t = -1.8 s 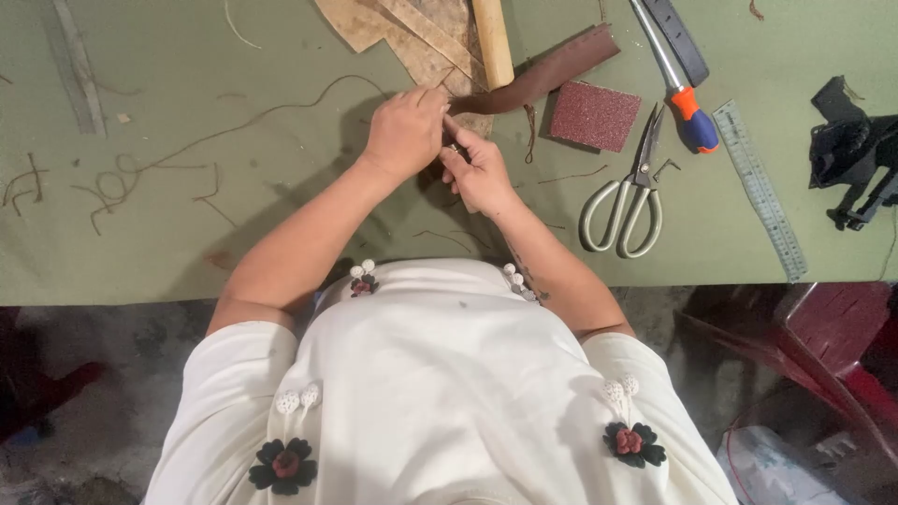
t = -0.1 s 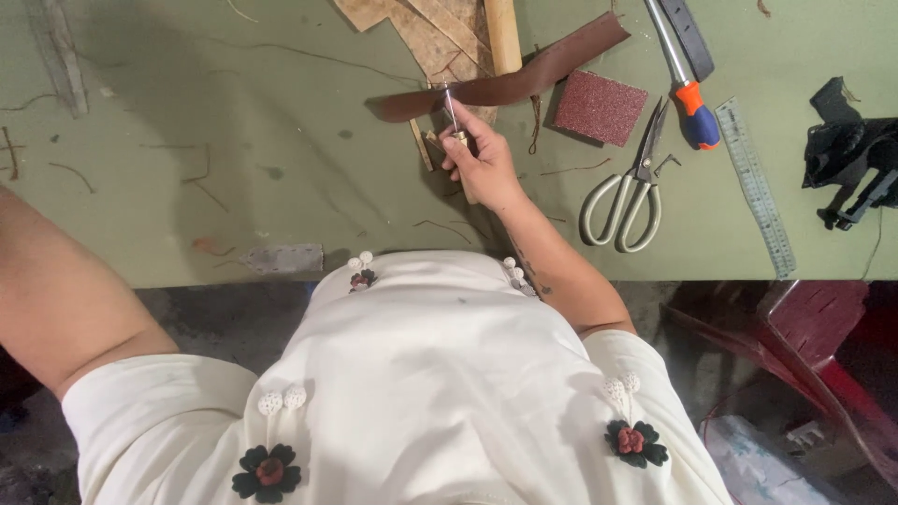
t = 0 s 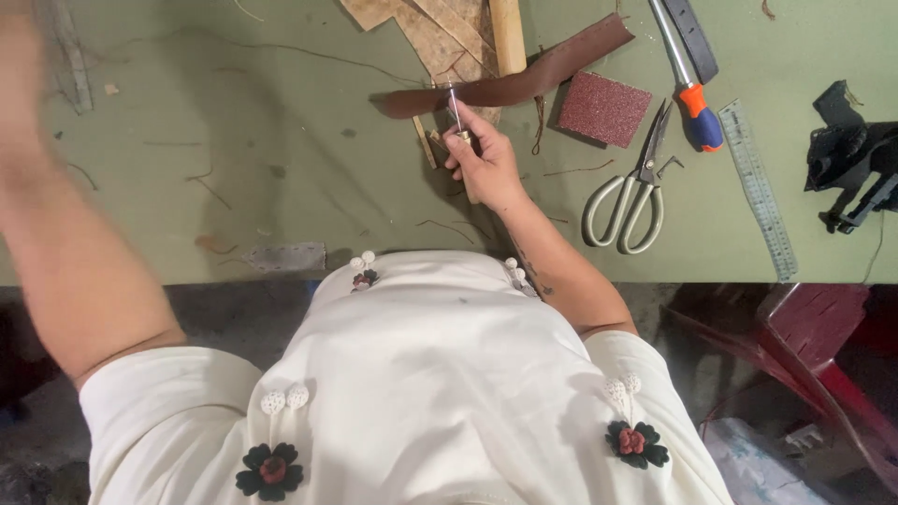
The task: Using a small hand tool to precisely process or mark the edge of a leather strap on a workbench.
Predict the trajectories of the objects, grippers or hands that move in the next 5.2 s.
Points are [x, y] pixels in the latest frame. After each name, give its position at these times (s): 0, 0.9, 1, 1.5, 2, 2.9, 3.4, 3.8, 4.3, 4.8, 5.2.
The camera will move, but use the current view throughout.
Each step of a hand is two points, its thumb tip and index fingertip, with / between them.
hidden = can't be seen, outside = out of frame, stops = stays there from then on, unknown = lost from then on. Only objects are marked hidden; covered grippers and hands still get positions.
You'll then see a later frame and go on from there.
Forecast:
brown leather strap: [502, 90] [514, 88] [513, 88] [513, 86] [511, 85] [511, 78] [505, 76] stops
wooden-handled awl: [463, 140] [466, 144] [466, 144] [466, 143] [468, 147] [472, 160] [472, 151] [477, 127] [472, 133] stops
right hand: [452, 137]/[456, 100] [457, 134]/[457, 103] [457, 133]/[457, 104] [458, 134]/[460, 99] [459, 144]/[463, 99] [468, 152]/[460, 99] [468, 147]/[455, 94] [463, 131]/[460, 92] [472, 132]/[463, 110] [468, 133]/[465, 113] [476, 126]/[467, 111]

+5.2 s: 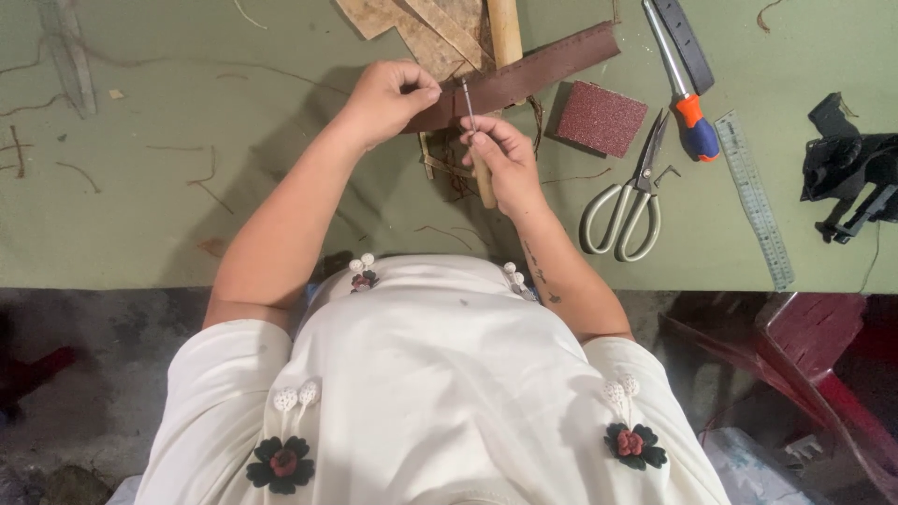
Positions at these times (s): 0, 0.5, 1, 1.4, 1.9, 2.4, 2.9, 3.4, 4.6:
brown leather strap: [501, 84] [502, 85] [501, 86] [501, 85] [509, 88] [481, 71] [268, 12] [433, 89] [391, 91]
wooden-handled awl: [476, 146] [474, 143] [470, 148] [473, 151] [486, 133] [730, 191] [789, 210] [528, 142] [508, 150]
long brown thread: [255, 65] [257, 69] [255, 70] [256, 73] [264, 84] [558, 110] [556, 126] [467, 84] [433, 79]
left hand: [436, 89]/[439, 98] [438, 90]/[438, 98] [438, 90]/[438, 99] [436, 90]/[438, 99] [440, 95]/[438, 104] [400, 71]/[402, 82] [246, 5]/outside [430, 117]/[411, 96] [274, 26]/[275, 14]
right hand: [473, 137]/[465, 122] [472, 144]/[464, 133] [463, 155]/[460, 124] [466, 154]/[461, 133] [483, 127]/[490, 83] [764, 161]/[776, 131] [837, 202]/[849, 184] [500, 134]/[511, 90] [481, 134]/[488, 128]

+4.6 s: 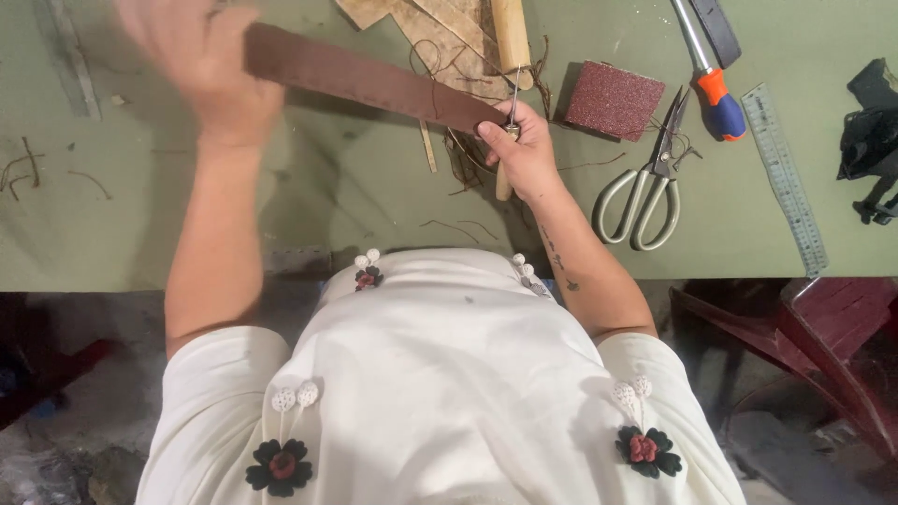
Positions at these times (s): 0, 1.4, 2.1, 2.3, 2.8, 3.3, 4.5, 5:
brown leather strap: [382, 84] [363, 72] [361, 78] stops
wooden-handled awl: [509, 139] [580, 108] [474, 166] [473, 164] [472, 165] [472, 168] [472, 166] [469, 158]
left hand: [251, 26]/[252, 12] [433, 98]/[429, 99] [421, 105]/[424, 110] [428, 107]/[426, 112] [427, 106]/[429, 117] [427, 106]/[430, 115] [431, 110]/[436, 112] [434, 104]/[438, 102]
right hand: [480, 123]/[488, 116] [592, 72]/[575, 65] [470, 171]/[467, 142] [470, 171]/[467, 142] [469, 173]/[467, 143] [470, 175]/[468, 145] [470, 175]/[468, 143] [467, 164]/[466, 134]

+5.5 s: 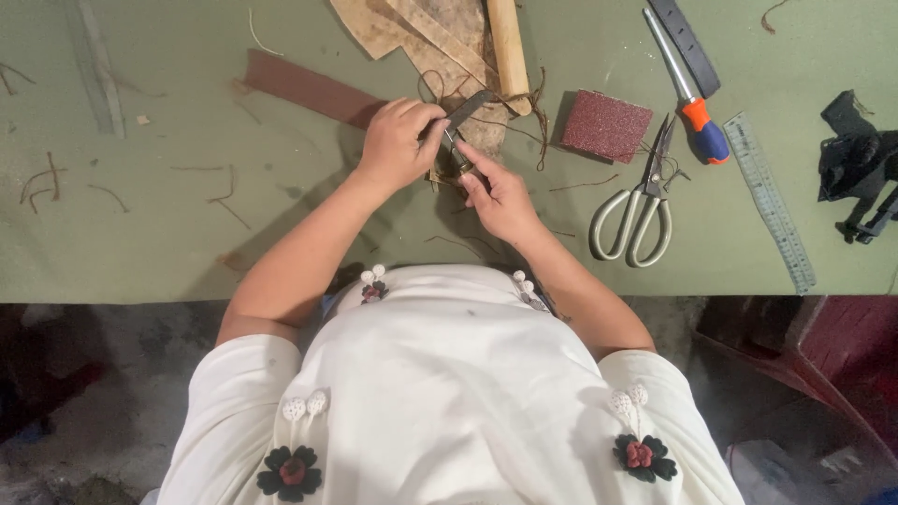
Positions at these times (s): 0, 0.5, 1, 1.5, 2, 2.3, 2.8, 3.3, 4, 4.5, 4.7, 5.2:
brown leather strap: [372, 111] [374, 111] [376, 114] [372, 116] [366, 117] [362, 112] [364, 115] [363, 112] [362, 118] [361, 127] [367, 125] [349, 126]
wooden-handled awl: [469, 171] [464, 166] [456, 155] [460, 158] [455, 160] [455, 159] [456, 168] [459, 170] [458, 171] [458, 169] [461, 165] [452, 157]
long brown thread: [434, 86] [434, 86] [434, 86] [411, 107] [292, 89] [413, 112] [445, 100] [429, 97] [331, 88] [295, 97] [299, 94] [250, 22]
left hand: [440, 120]/[443, 118] [441, 115]/[439, 115] [443, 113]/[443, 112] [369, 101]/[383, 99] [314, 64]/[319, 59] [415, 125]/[413, 129] [442, 116]/[443, 118] [438, 102]/[432, 111] [440, 118]/[435, 118] [440, 114]/[432, 111] [438, 112]/[434, 109] [426, 121]/[428, 104]
right hand: [468, 174]/[460, 144] [459, 164]/[452, 134] [453, 150]/[447, 120] [455, 168]/[452, 144] [450, 168]/[446, 147] [451, 165]/[446, 147] [449, 165]/[449, 159] [453, 166]/[446, 147] [454, 165]/[445, 144] [456, 164]/[442, 143] [459, 164]/[443, 155] [439, 159]/[437, 133]

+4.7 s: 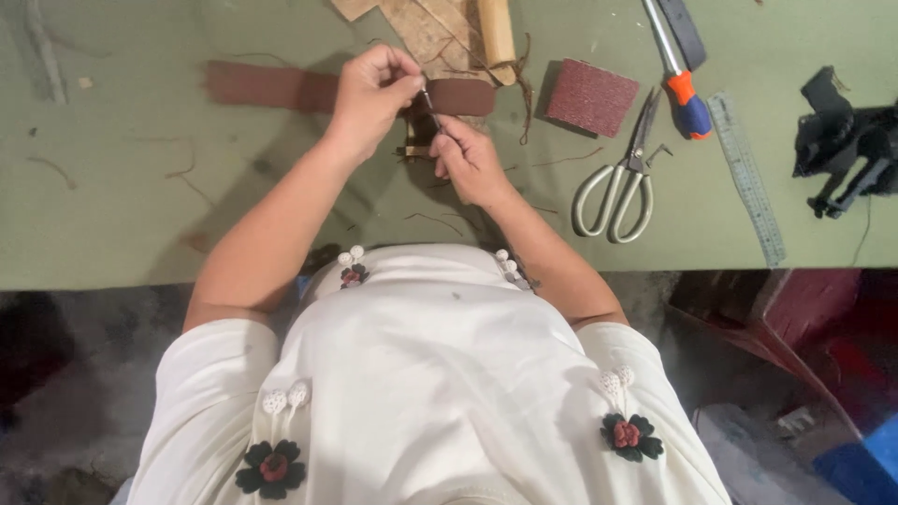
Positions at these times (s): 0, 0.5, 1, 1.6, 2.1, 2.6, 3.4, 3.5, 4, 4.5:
brown leather strap: [344, 93] [329, 93] [351, 97] [344, 91] [342, 89] [357, 92] [374, 91] [372, 94] [350, 89] [349, 92]
long brown thread: [267, 56] outside outside [242, 54] [250, 56] [248, 45] [298, 27] [298, 27] [278, 19] [278, 19]
left hand: [420, 79]/[416, 75] [407, 89]/[410, 71] [420, 86]/[415, 76] [427, 69]/[425, 67] [415, 70]/[408, 70] [335, 77]/[308, 57] [428, 91]/[418, 87] [439, 91]/[439, 72] [425, 89]/[424, 95] [427, 91]/[425, 99]
right hand: [443, 137]/[426, 127] [422, 131]/[420, 102] [437, 146]/[438, 117] [442, 146]/[436, 120] [443, 138]/[439, 111] [449, 134]/[441, 111] [453, 133]/[453, 105] [450, 137]/[448, 110] [443, 140]/[435, 115] [446, 146]/[435, 116]

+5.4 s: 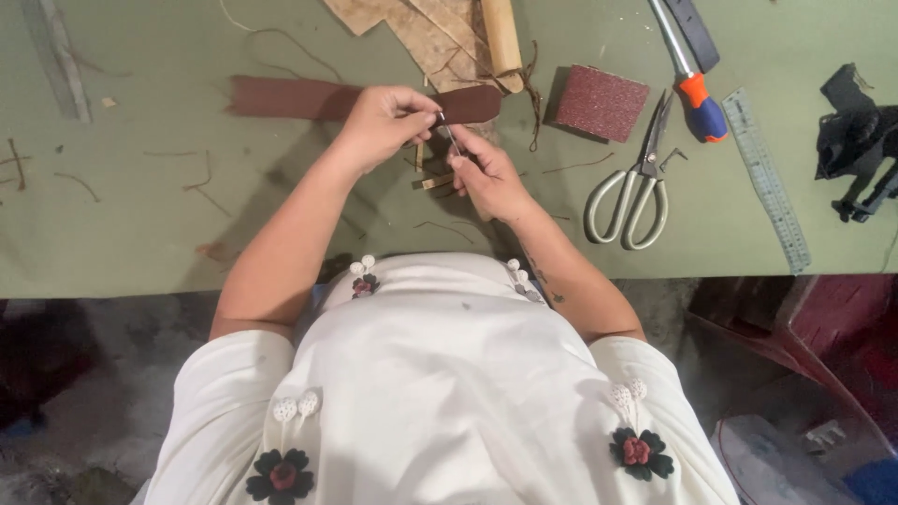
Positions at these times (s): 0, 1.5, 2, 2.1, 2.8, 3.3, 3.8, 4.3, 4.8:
left hand: [433, 116]/[440, 111] [428, 118]/[430, 118] [429, 121]/[428, 132] [427, 117]/[424, 129] [422, 113]/[418, 125] [434, 93]/[447, 111] [440, 112]/[448, 111] [431, 111]/[442, 110] [432, 113]/[442, 112]

